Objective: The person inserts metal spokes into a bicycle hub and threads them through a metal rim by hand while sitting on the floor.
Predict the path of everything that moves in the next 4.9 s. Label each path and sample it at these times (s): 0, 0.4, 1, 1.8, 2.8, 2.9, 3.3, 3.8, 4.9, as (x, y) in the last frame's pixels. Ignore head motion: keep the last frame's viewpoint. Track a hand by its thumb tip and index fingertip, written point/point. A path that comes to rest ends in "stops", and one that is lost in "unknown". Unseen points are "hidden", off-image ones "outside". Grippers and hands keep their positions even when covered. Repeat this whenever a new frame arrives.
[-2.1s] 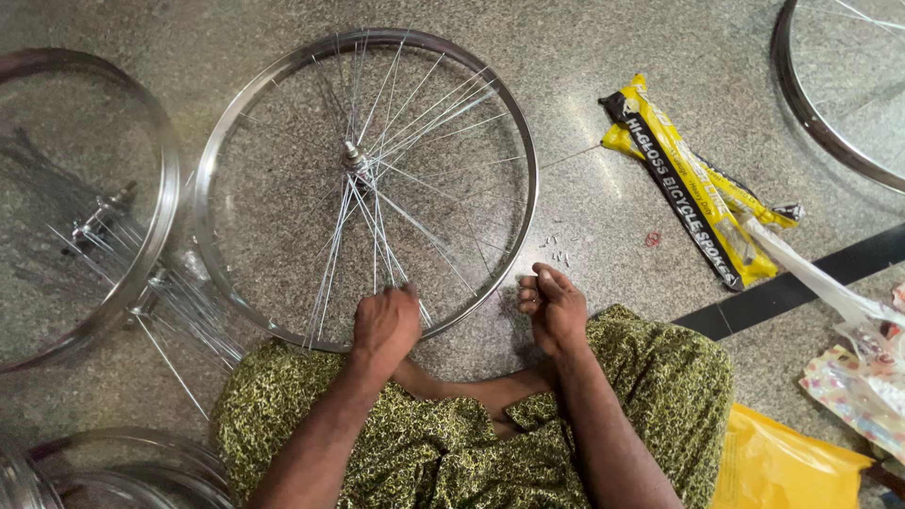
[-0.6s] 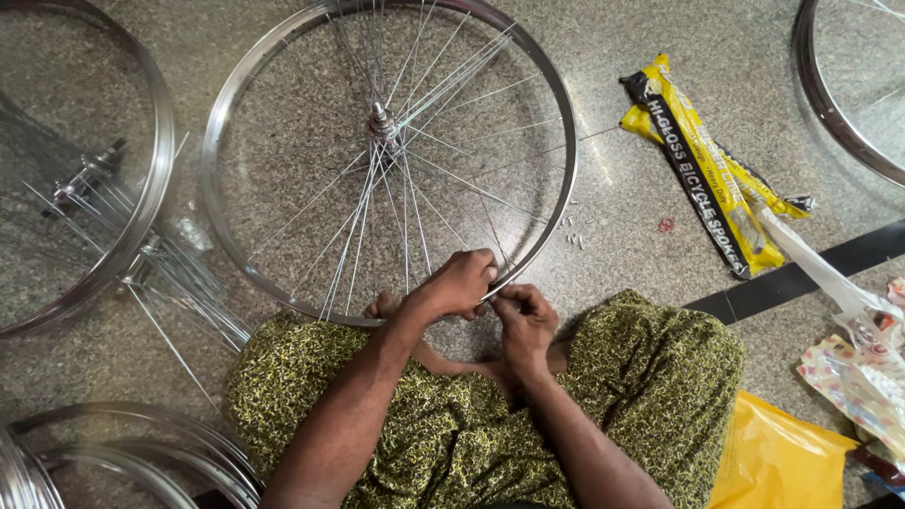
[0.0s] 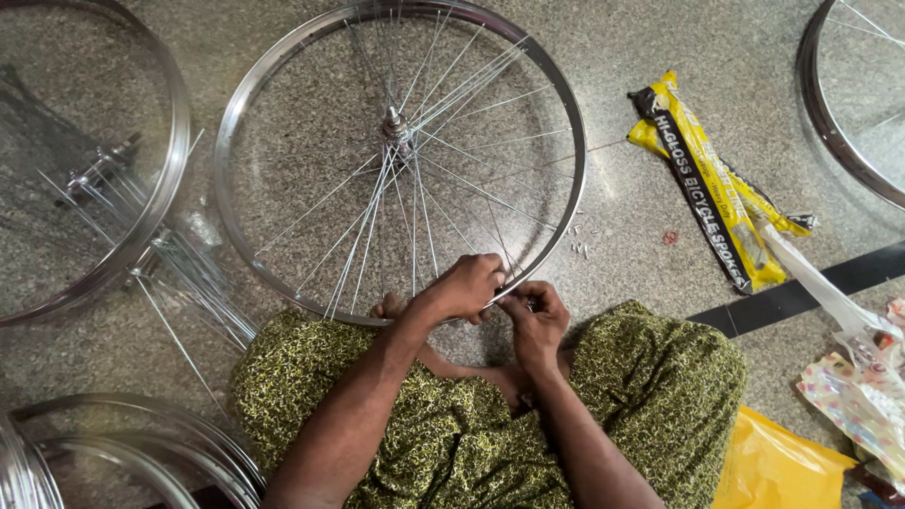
left hand: (501, 275)/(498, 285) (498, 277)/(498, 287) (487, 272)/(486, 274) (509, 282)/(493, 295) (497, 266)/(480, 290) (489, 250)/(483, 270) (484, 282)/(474, 295) (459, 302)/(447, 309) (450, 188)/(432, 188)
right hand: (507, 297)/(515, 296) (511, 298)/(512, 302) (506, 296)/(509, 297) (503, 302)/(509, 299) (494, 302)/(502, 296) (498, 302)/(505, 297) (540, 282)/(532, 277) (578, 257)/(569, 253) (556, 261)/(553, 258)

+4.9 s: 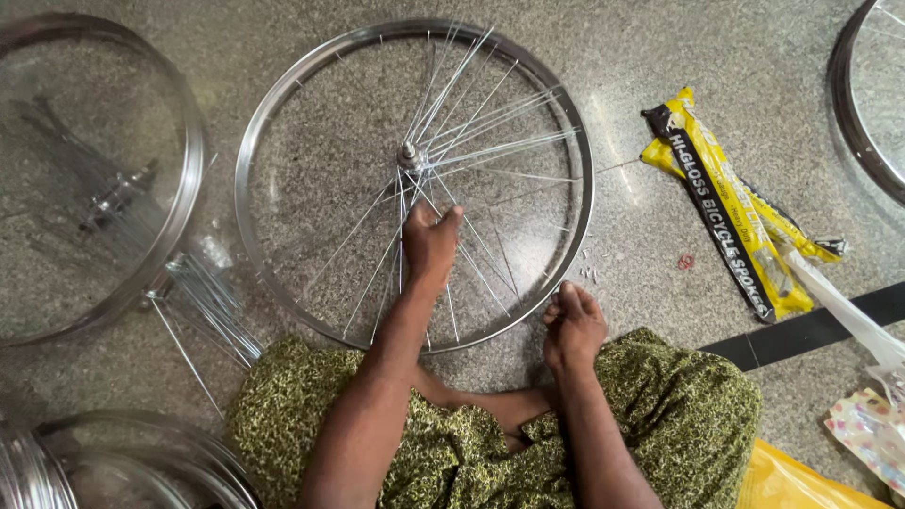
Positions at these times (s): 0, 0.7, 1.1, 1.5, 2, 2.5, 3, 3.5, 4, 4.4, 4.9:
partly laced bicycle wheel: (414, 184) (409, 191) (412, 192) (423, 185) (426, 180) (424, 176) (426, 179) (429, 176) (437, 180) (438, 182) (429, 183)
left hand: (460, 215)/(442, 214) (454, 223)/(463, 230) (492, 297)/(478, 290) (490, 303)/(484, 300) (512, 292)/(501, 284) (512, 293)/(500, 286) (512, 290)/(499, 284) (499, 296)/(497, 291) (526, 303)/(515, 311) (525, 306)/(511, 314) (509, 304)/(494, 314)
right hand: (569, 288)/(566, 285) (545, 298)/(541, 298) (538, 301)/(533, 294) (537, 307)/(534, 300) (522, 319)/(526, 317) (528, 313)/(533, 316) (513, 322)/(521, 324) (514, 315)/(523, 312) (531, 317)/(537, 316) (524, 324)/(529, 317) (515, 324)/(517, 319)

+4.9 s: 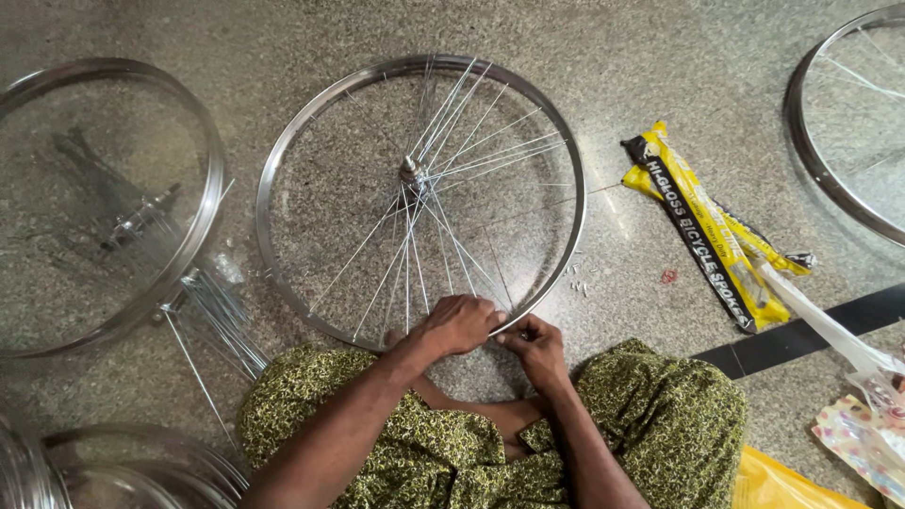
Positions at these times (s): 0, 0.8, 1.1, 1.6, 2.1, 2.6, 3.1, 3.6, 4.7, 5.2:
left hand: (497, 318)/(482, 328) (469, 329)/(458, 337) (469, 329)/(456, 340) (472, 306)/(456, 284) (491, 319)/(490, 316) (501, 322)/(494, 333) (502, 323)/(499, 334) (504, 325)/(501, 337) stops
right hand: (503, 338)/(505, 333) (555, 307)/(549, 293) (559, 311)/(557, 296) (537, 308)/(536, 304) (512, 335)/(511, 327) (506, 343)/(513, 343) (516, 343)/(522, 341) (515, 345)/(519, 341) stops

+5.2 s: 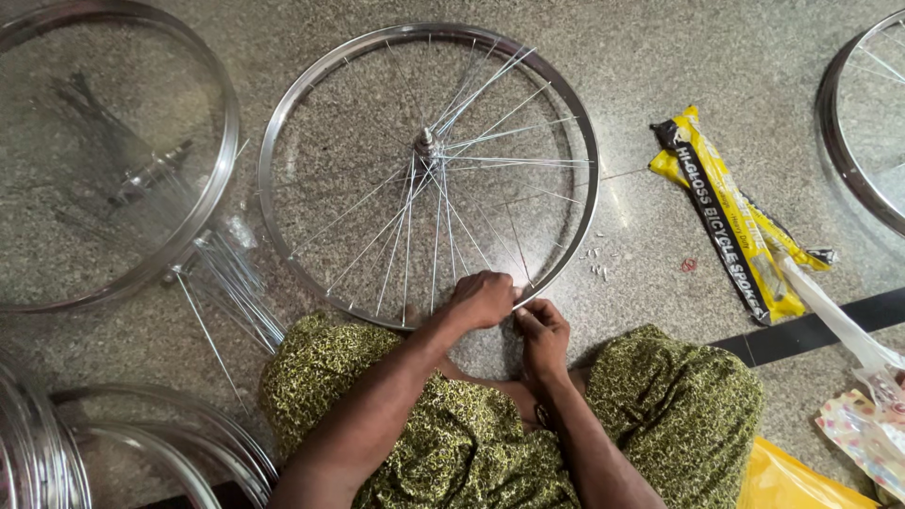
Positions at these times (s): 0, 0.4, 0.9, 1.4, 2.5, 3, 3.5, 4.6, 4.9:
partly laced bicycle wheel: (428, 177) (426, 175) (436, 165) (448, 180) (434, 170) (424, 167) (417, 163) (430, 157) (437, 163)
left hand: (517, 293)/(503, 302) (516, 290)/(503, 302) (455, 306)/(447, 309) (447, 327)/(443, 326) (467, 199)/(471, 197) (450, 151)/(453, 147) (431, 142)/(443, 143) (499, 272)/(490, 265) (517, 272)/(511, 265)
right hand: (521, 314)/(518, 312) (520, 307)/(518, 305) (595, 290)/(585, 277) (586, 284)/(585, 277) (570, 284)/(571, 273) (566, 284)/(568, 273) (549, 284)/(549, 274) (523, 315)/(520, 302) (538, 307)/(537, 297)

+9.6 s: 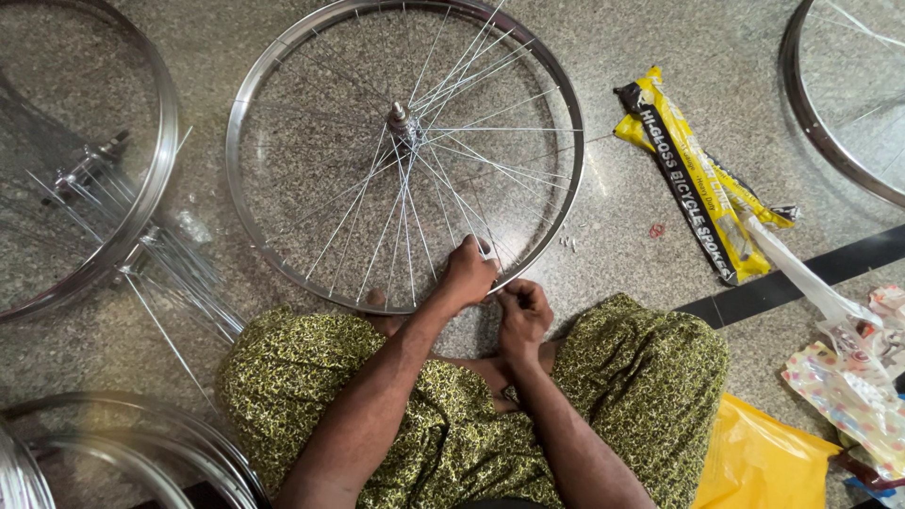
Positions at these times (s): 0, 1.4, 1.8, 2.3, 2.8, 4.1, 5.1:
partly laced bicycle wheel: (404, 154) (430, 179) (458, 205) (494, 250) (495, 238) (448, 194) (448, 202)
left hand: (494, 263)/(484, 251) (517, 305)/(507, 313) (536, 323)/(522, 329) (575, 381)/(555, 393) (543, 391)/(536, 392) (507, 344)/(488, 349) (534, 323)/(522, 332)
right hand: (504, 292)/(508, 292) (529, 321)/(533, 316) (540, 348)/(541, 344) (599, 416)/(591, 413) (669, 371)/(658, 354) (594, 328)/(590, 323) (536, 342)/(545, 343)

